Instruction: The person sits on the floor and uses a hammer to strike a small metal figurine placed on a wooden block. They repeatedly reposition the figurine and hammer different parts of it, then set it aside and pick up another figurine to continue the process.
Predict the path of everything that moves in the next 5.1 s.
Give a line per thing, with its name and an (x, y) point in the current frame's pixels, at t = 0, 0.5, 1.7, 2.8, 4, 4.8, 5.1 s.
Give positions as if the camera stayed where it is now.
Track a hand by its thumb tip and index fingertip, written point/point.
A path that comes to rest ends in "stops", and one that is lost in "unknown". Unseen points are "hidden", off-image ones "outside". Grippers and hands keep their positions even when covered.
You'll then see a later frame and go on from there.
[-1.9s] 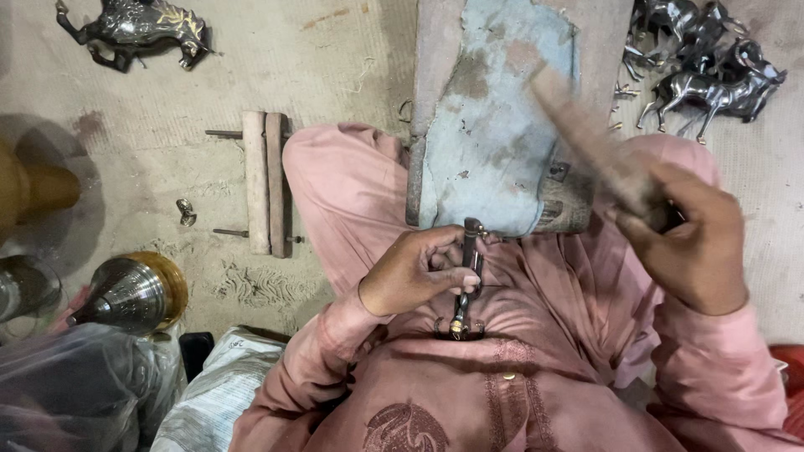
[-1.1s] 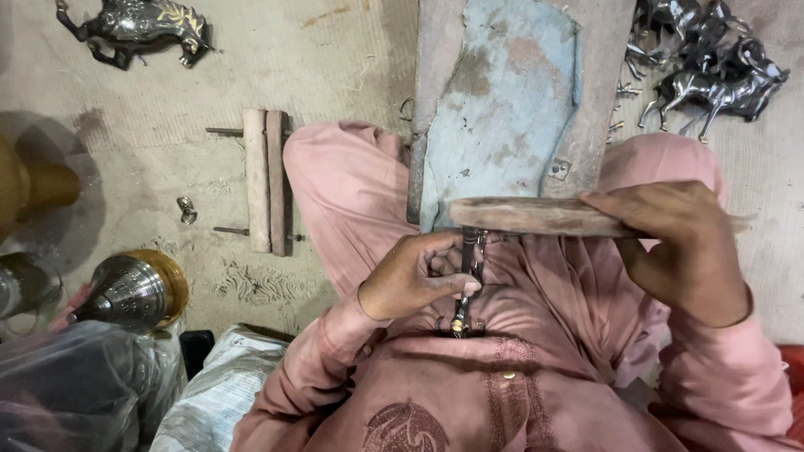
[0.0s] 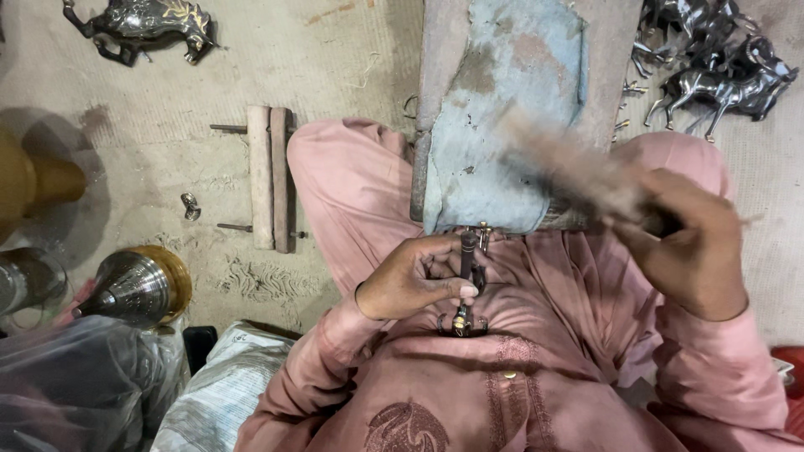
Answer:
wooden mallet stick: (609, 182) (584, 222) (550, 169) (550, 169) (571, 214) (586, 221) (564, 243)
small metal chisel: (467, 259) (466, 265) (382, 244) (480, 341) (483, 254) (487, 262) (487, 267)
dark metal ibex figurine: (472, 289) (472, 293) (480, 306) (476, 266) (481, 289) stops
left hand: (472, 294)/(487, 264) (471, 298)/(483, 252) (368, 245)/(395, 257) (470, 357)/(477, 336) (486, 281)/(492, 239) (492, 284)/(496, 247) (487, 293)/(504, 251)
right hand: (604, 221)/(621, 165) (605, 241)/(588, 215) (490, 327)/(484, 274) (490, 254)/(481, 234) (564, 246)/(579, 205) (597, 251)/(590, 208) (591, 253)/(583, 222)

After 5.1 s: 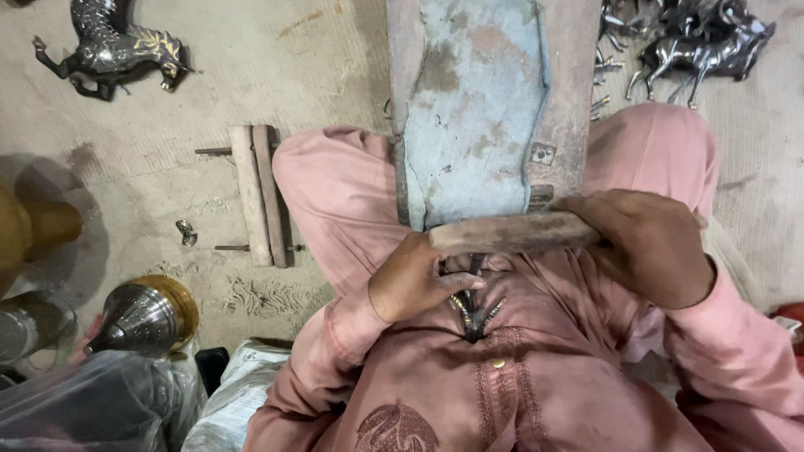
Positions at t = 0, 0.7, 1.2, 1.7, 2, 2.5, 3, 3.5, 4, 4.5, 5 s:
wooden mallet stick: (553, 230) (569, 214) (568, 228) (569, 229) (575, 225) (573, 224) (649, 220) (653, 228) (682, 232) (615, 236) (594, 234)
left hand: (478, 292)/(489, 248) (471, 283)/(470, 238) (474, 286)/(472, 259) (473, 289)/(478, 250) (474, 291)/(481, 253) (477, 290)/(463, 263) (484, 291)/(492, 261) (485, 291)/(489, 263) (484, 295)/(500, 263) (485, 296)/(488, 268) (483, 295)/(499, 257)
right hand: (579, 238)/(567, 210) (588, 229)/(587, 188) (590, 227)/(583, 197) (593, 223)/(580, 192) (612, 225)/(591, 197) (612, 223)/(591, 195) (623, 226)/(645, 196) (627, 226)/(633, 209) (636, 234)/(659, 207) (619, 229)/(626, 231) (625, 236)/(616, 225)

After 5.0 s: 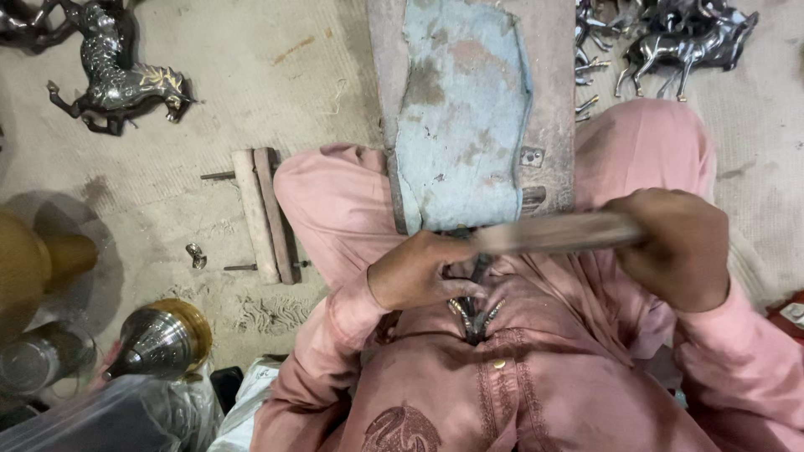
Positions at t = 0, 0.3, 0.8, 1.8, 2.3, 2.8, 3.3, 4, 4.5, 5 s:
wooden mallet stick: (588, 231) (579, 208) (526, 160) (550, 177) (550, 177) (540, 168) (599, 168) (605, 251) (597, 219) (633, 221)
small metal chisel: (479, 270) (463, 264) (432, 279) (346, 89) (362, 99) (428, 220) (487, 216) (478, 231) (477, 224) (476, 217)
dark metal ibex figurine: (471, 301) (469, 297) (457, 278) (440, 178) (468, 158) (508, 200) stops
left hand: (482, 298)/(494, 260) (473, 290)/(477, 264) (433, 285)/(453, 287) (343, 100)/(378, 97) (376, 107)/(394, 74) (454, 226)/(444, 203) (508, 222)/(503, 209) (498, 217)/(516, 204) (514, 224)/(522, 212) (501, 221)/(492, 213)
right hand: (616, 232)/(605, 221) (601, 219)/(598, 199) (518, 213)/(524, 174) (446, 207)/(465, 158) (450, 194)/(474, 148) (545, 203)/(562, 164) (604, 229)/(633, 186) (673, 256)/(672, 224) (672, 257)/(679, 223) (688, 259)/(714, 241)

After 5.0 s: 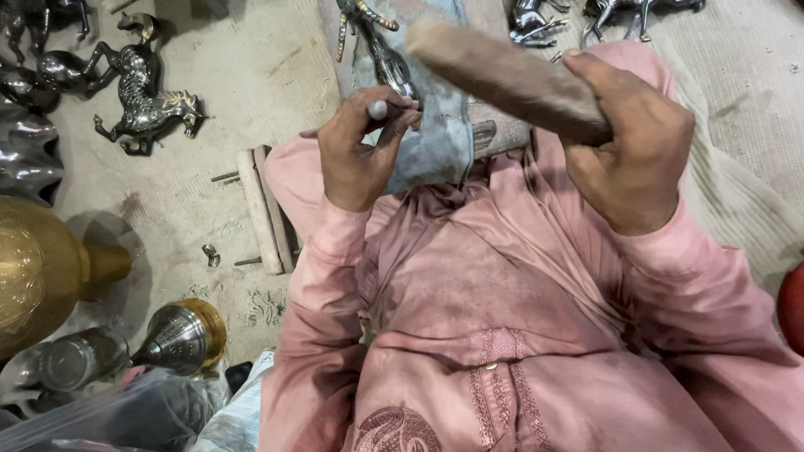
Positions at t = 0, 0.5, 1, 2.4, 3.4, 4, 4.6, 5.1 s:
wooden mallet stick: (534, 90) (519, 132) (497, 149) (514, 141) (418, 1) (434, 17) stops
small metal chisel: (387, 110) (398, 116) (393, 123) hidden (342, 90) (422, 119) (279, 150) (300, 138)
dark metal ibex figurine: (389, 63) (389, 63) (389, 63) (389, 63) (375, 58) (474, 78) (517, 114) outside
left hand: (415, 115)/(398, 102) (405, 133)/(404, 107) (409, 117)/(399, 109) (417, 131)/(420, 111) (391, 81)/(356, 65) (461, 125)/(415, 103) (304, 129)/(287, 129) (310, 125)/(302, 134)
right hand: (582, 107)/(579, 63) (552, 110)/(529, 75) (543, 114)/(527, 77) (571, 113)/(555, 83) (419, 70)/(415, 32) (480, 109)/(469, 95) (547, 98)/(493, 90) outside

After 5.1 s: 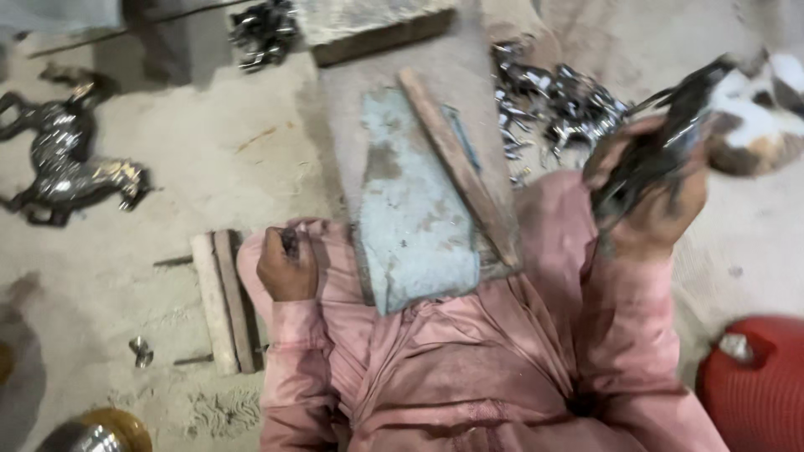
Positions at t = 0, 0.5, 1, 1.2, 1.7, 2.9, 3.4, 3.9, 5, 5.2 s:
wooden mallet stick: (460, 169) (460, 169) (460, 169) (460, 169) (460, 169) (460, 169) (460, 169) (460, 169) (455, 145) (469, 142)
small metal chisel: (290, 244) (258, 286) (217, 145) (251, 133) (261, 185) (298, 271) (365, 257) (374, 261) (374, 212) (384, 201)
dark metal ibex figurine: (660, 144) (319, 229) (255, 110) (264, 103) stops
dark metal ibex figurine: (528, 78) (528, 78) (528, 78) (528, 78) (527, 70) (455, 297) (429, 287) (445, 280) (435, 262) (435, 262)
left hand: (303, 231)/(292, 239) (261, 261)/(285, 233) (222, 118)/(225, 102) (263, 105)/(258, 91) (259, 182)/(262, 151) (314, 245)/(319, 233) (383, 248)/(382, 238) (389, 259)/(380, 252) (404, 227)/(385, 206) (407, 221)/(392, 182)
right hand: (697, 144)/(626, 148) (332, 268)/(299, 225) (524, 200)/(525, 191) (558, 179)/(560, 170) (526, 59)/(533, 38) (473, 296)/(450, 256) (450, 289)/(451, 256) (487, 271)/(473, 260) (465, 190)/(475, 148) (482, 203)/(482, 152)

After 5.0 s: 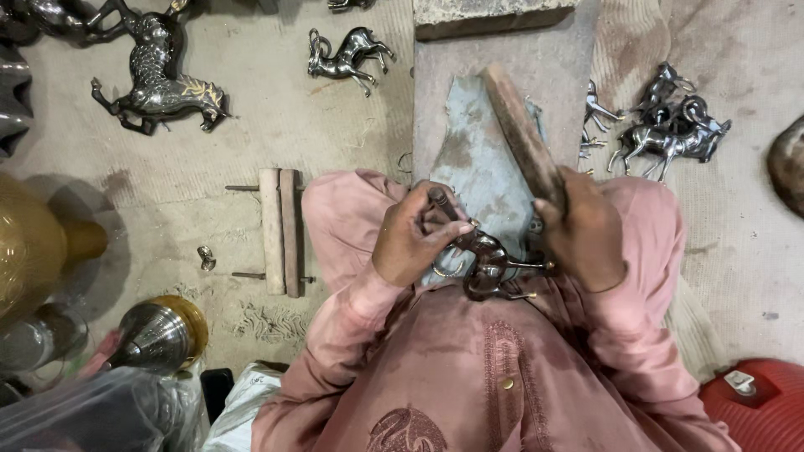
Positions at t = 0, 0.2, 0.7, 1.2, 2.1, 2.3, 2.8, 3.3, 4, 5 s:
wooden mallet stick: (533, 153) (549, 158) (567, 167) (569, 162) (601, 154) (606, 168) (628, 214) (576, 226) (575, 232) (599, 199)
small metal chisel: (446, 208) (458, 201) (465, 191) (463, 185) (473, 192) (478, 197) (498, 202) (504, 209) (502, 212) (498, 183)
left hand: (470, 228)/(458, 206) (475, 224)/(470, 187) (474, 216)/(478, 173) (474, 213)/(469, 180) (483, 219)/(480, 179) (485, 221)/(482, 182) (490, 228)/(504, 190) (489, 227)/(512, 198) (484, 231)/(507, 203) (489, 209)/(516, 176)
right hand: (532, 200)/(553, 163) (546, 220)/(560, 172) (591, 212)/(585, 150) (616, 188)/(590, 145) (628, 192)/(621, 144) (632, 205)/(627, 161) (619, 234)/(631, 197) (606, 263)/(610, 227) (599, 264)/(613, 237) (591, 248)/(610, 207)

